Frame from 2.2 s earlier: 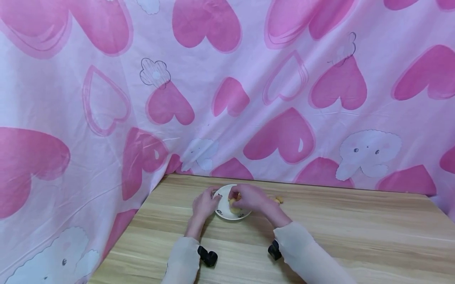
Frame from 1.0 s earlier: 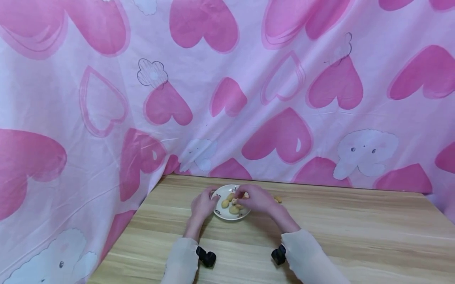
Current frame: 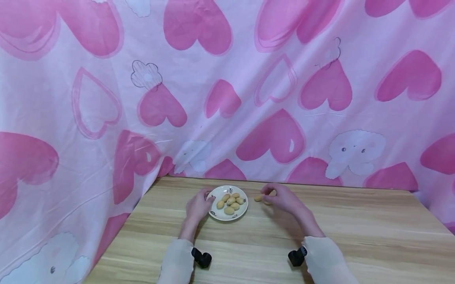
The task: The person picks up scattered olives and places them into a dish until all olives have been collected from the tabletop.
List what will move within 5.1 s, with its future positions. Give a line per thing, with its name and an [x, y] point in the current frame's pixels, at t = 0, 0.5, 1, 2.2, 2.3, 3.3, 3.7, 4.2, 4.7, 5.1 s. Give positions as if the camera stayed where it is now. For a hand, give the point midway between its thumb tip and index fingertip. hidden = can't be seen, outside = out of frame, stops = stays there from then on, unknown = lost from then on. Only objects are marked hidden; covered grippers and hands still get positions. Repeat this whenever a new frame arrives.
yellow olive: [268, 201] [268, 201] [267, 203] [258, 201] [257, 201] [229, 206] [223, 209] [221, 212] stops
right hand: [264, 197] [268, 199] [268, 205] [259, 202] [258, 202] [229, 209] [222, 212] [220, 214] [237, 207] [254, 202]

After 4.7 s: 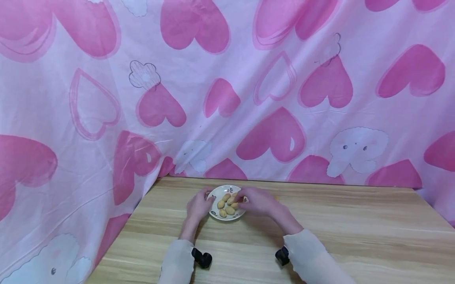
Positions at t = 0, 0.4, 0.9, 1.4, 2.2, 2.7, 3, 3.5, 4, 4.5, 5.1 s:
yellow olive: hidden hidden hidden hidden [274, 197] [262, 195] [254, 193] [243, 190] [235, 190] [231, 191] [230, 192]
right hand: [237, 206] [254, 202] [265, 199] [273, 198] [273, 199] [261, 196] [254, 194] [242, 192] [233, 191] [230, 192] [240, 190]

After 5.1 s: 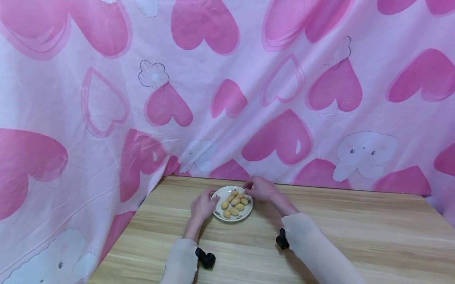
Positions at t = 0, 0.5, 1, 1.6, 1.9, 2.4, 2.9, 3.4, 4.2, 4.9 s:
yellow olive: [263, 199] [263, 199] [263, 199] [261, 199] [257, 196] [245, 192] [237, 191] [230, 191] [226, 192] [226, 194]
right hand: [245, 191] [254, 196] [261, 200] [262, 200] [258, 196] [246, 194] [237, 192] [230, 192] [227, 193] [237, 195]

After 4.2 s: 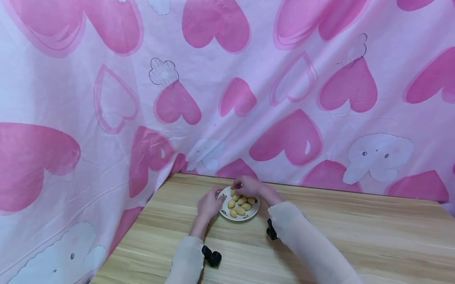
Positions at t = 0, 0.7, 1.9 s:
right hand: [233, 192] [244, 194] [278, 201]

